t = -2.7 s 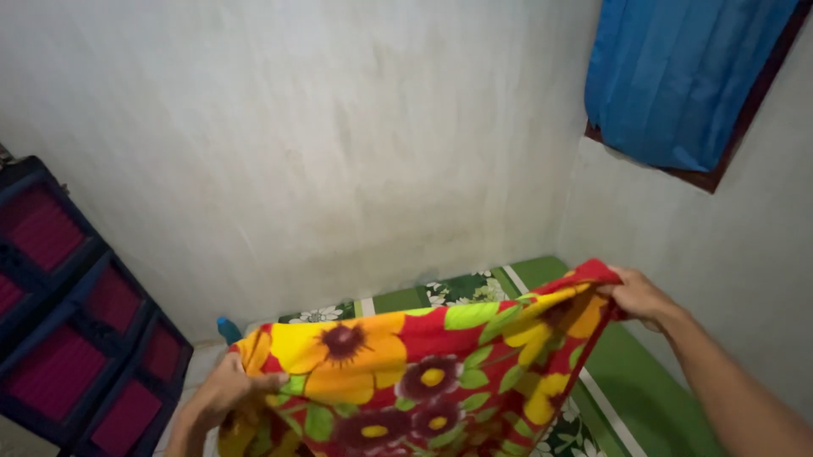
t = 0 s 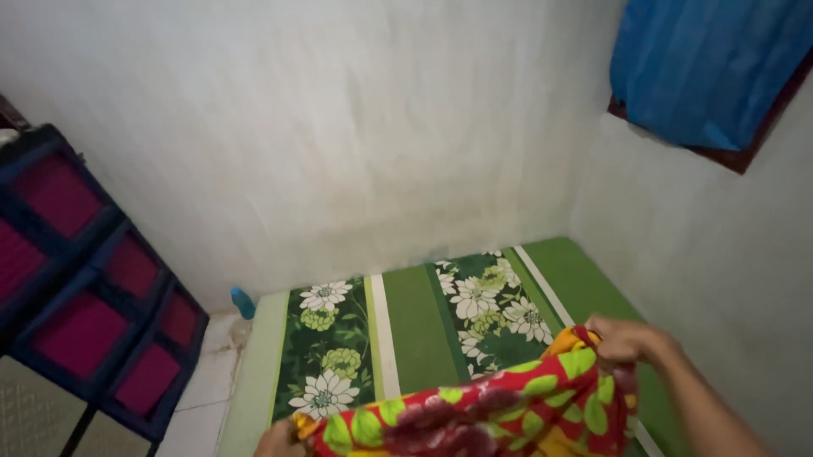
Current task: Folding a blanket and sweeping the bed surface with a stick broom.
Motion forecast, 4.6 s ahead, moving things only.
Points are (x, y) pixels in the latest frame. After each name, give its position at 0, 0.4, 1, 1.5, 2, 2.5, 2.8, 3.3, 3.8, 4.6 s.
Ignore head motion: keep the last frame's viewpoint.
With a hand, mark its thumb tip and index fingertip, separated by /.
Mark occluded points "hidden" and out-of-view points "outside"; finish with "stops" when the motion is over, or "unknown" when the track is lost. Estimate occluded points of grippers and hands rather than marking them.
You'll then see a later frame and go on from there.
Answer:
red floral blanket: (470, 415) (440, 380) (452, 382) (449, 388) (434, 388) (425, 381) (432, 389) (453, 413) (429, 431) (463, 365)
right hand: (603, 364)/(587, 339) (548, 317)/(555, 315) (554, 296)/(574, 285) (598, 286)/(611, 278) (595, 275)/(585, 254) (613, 290)/(605, 273) (631, 273)/(633, 277) (677, 255)/(671, 266) (494, 245)/(472, 248) (510, 242)/(514, 270)

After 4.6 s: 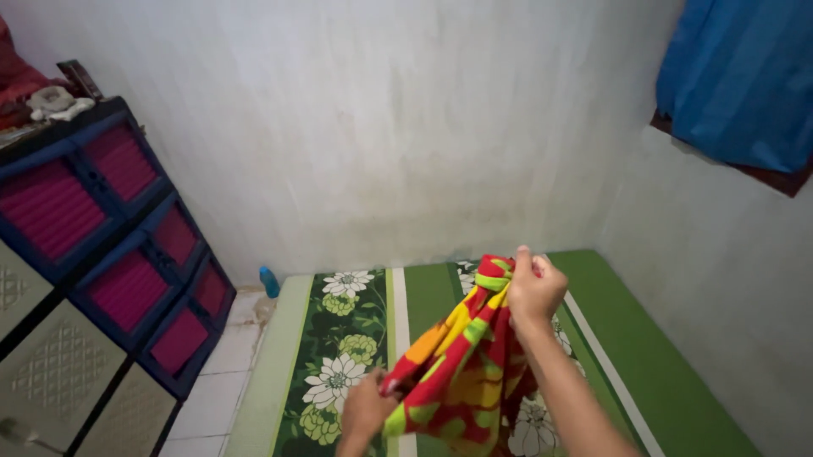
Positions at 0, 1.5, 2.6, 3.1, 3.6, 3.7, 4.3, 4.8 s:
red floral blanket: (467, 366) (447, 354) (452, 376) (444, 374) (451, 377) (454, 380) (438, 373) (445, 391)
left hand: (397, 391)/(394, 373) (346, 285)/(352, 273) (364, 348)/(366, 332) (358, 352)/(366, 338) (364, 353)/(370, 339) (362, 352)/(371, 335) (377, 357)/(383, 356) (366, 363)/(336, 328)
right hand: (526, 246)/(527, 275) (512, 320)/(525, 288) (525, 348)/(524, 334) (521, 343)/(523, 330) (523, 341)/(528, 332) (525, 342)/(528, 331) (492, 368)/(494, 358) (515, 348)/(522, 330)

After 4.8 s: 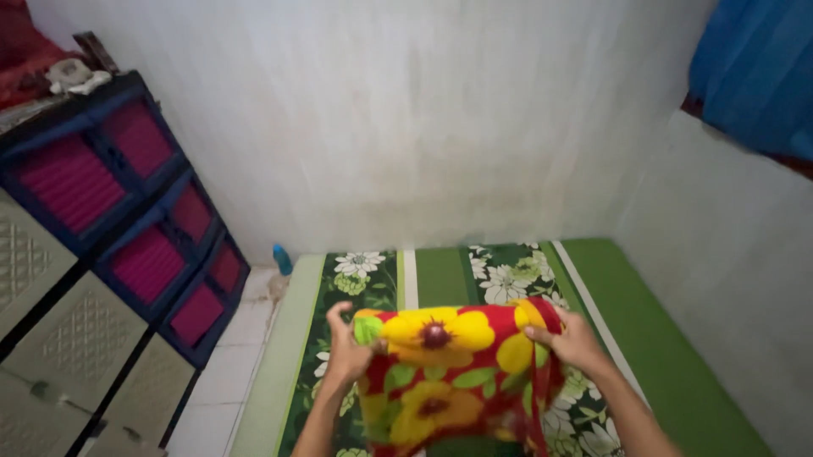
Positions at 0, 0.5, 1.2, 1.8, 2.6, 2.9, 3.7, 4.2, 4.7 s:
red floral blanket: (457, 371) (471, 339) (431, 382) outside outside outside outside outside outside
left hand: (382, 342)/(353, 307) (387, 304)/(366, 295) (304, 366)/(279, 369) outside unknown
right hand: (527, 332)/(533, 316) (549, 286)/(547, 277) (488, 286)/(496, 279) (252, 376)/(267, 356) outside outside outside outside outside

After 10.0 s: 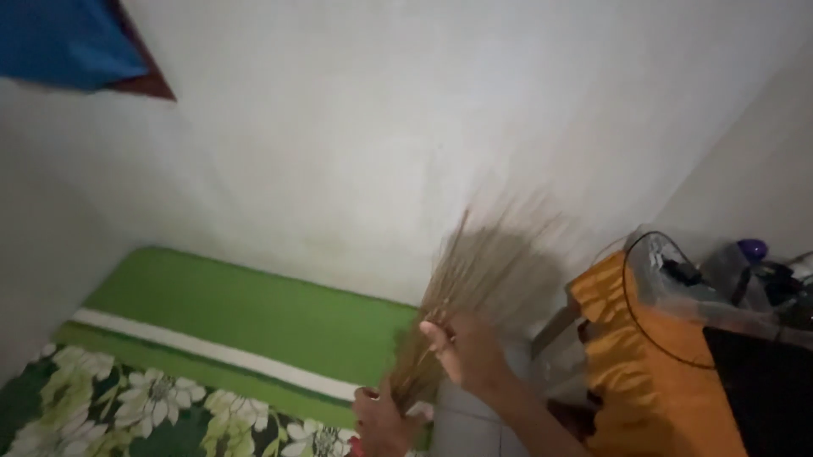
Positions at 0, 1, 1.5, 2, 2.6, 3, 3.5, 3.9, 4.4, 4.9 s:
stick broom: (451, 311) (309, 328) (204, 389) outside outside outside outside outside outside (74, 412)
left hand: (428, 416)/(384, 372) outside/(275, 455) outside outside outside outside outside outside outside outside
right hand: (425, 329)/(432, 336) (372, 451)/(389, 399) outside unknown

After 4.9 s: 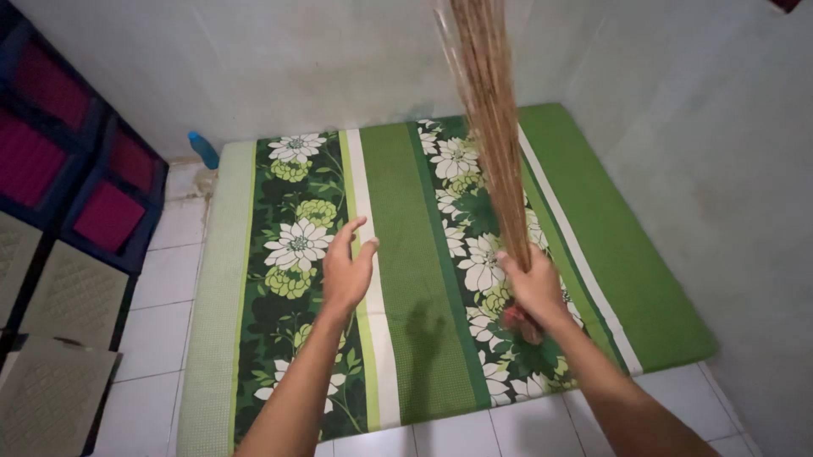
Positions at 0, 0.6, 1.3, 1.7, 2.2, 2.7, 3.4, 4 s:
stick broom: (498, 152) (504, 145) (522, 140) (535, 176) (522, 223) (475, 264) (222, 409) (513, 286)
left hand: (375, 242)/(362, 218) (361, 247)/(348, 224) (377, 240)/(368, 220) (394, 238)/(387, 221) (393, 258)/(387, 243) (360, 307)/(352, 291) (280, 371)/(267, 359) (399, 305)/(396, 288)
right hand: (501, 257)/(506, 259) (506, 252)/(512, 259) (524, 248)/(529, 257) (530, 253)/(532, 260) (514, 277)/(520, 284) (482, 313)/(489, 331) (323, 426)/(323, 429) (529, 362)/(536, 387)

